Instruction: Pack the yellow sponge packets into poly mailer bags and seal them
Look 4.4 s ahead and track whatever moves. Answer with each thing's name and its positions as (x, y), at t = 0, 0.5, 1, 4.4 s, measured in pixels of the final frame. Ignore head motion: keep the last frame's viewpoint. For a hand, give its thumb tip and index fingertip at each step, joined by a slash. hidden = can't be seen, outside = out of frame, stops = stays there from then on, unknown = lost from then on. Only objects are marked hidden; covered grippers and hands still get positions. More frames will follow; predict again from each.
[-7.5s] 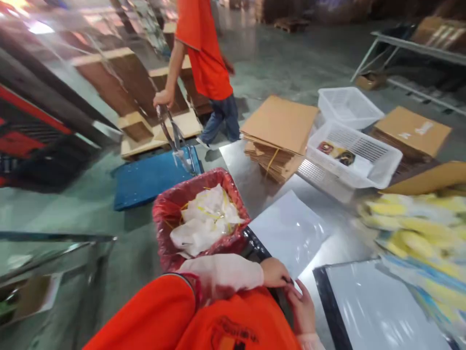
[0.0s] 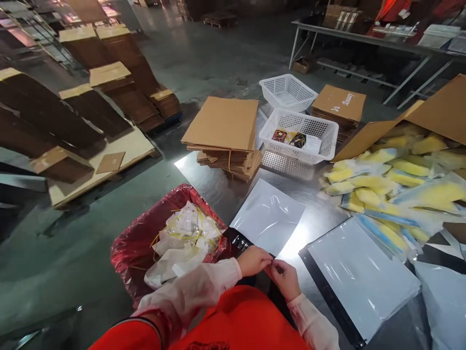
white poly mailer bag: (267, 219) (267, 218) (269, 225) outside
white poly mailer bag: (358, 277) (358, 277) (358, 277) (385, 285)
left hand: (269, 262)/(270, 267) (249, 241)/(250, 244) unknown
right hand: (270, 265)/(268, 272) (285, 246)/(276, 240) (294, 249)/(281, 243) (346, 312)/(339, 304)

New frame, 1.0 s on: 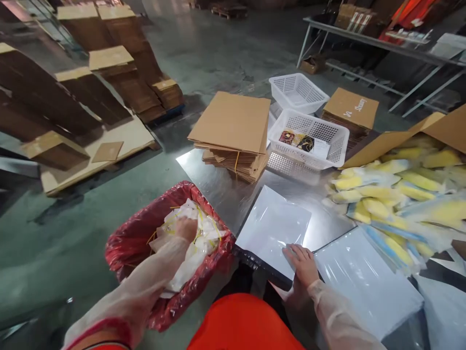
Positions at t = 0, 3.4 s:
white poly mailer bag: (273, 231) outside
white poly mailer bag: (366, 282) (381, 300)
right hand: (297, 258)/(283, 250) (348, 328)/(340, 318)

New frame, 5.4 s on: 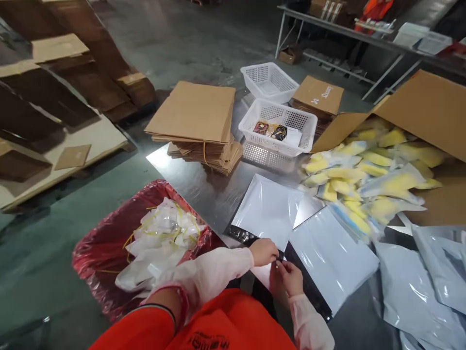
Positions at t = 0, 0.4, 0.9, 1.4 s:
white poly mailer bag: (267, 212) (265, 213) (261, 212) (255, 234)
left hand: (277, 258)/(277, 259) (272, 258)/(271, 264) (249, 243)/(252, 248) (189, 226)/(186, 225)
right hand: (278, 260)/(277, 265) (274, 261)/(271, 264) (281, 239)/(273, 231) (279, 256)/(267, 251)

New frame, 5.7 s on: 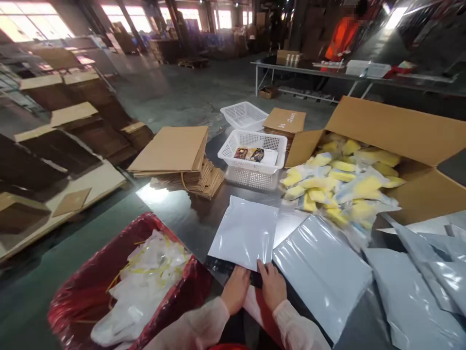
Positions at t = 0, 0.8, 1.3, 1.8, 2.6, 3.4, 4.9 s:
white poly mailer bag: (245, 234) (246, 234) (243, 235) (250, 254) (240, 245) (232, 242) outside
left hand: (253, 286)/(263, 281) (257, 282)/(255, 288) unknown
right hand: (269, 277)/(259, 259) (259, 284)/(258, 288) (258, 265)/(249, 260) (264, 277)/(256, 274) (256, 256)/(262, 272) (246, 243)/(254, 228) (329, 309)/(322, 294)

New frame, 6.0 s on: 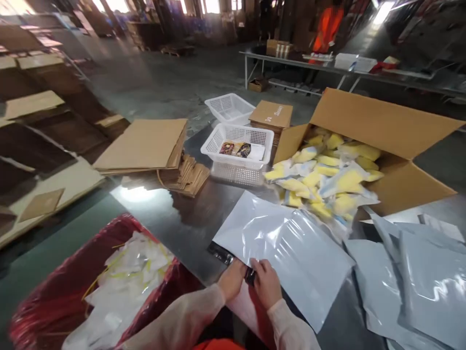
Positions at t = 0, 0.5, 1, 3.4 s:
white poly mailer bag: (253, 231) (248, 231) (248, 232) (233, 263)
left hand: (245, 266)/(251, 274) (258, 284)/(258, 285) (258, 285)/(256, 287) unknown
right hand: (259, 272)/(255, 260) (259, 286)/(258, 287) (260, 284)/(258, 285) (261, 301)/(242, 289)

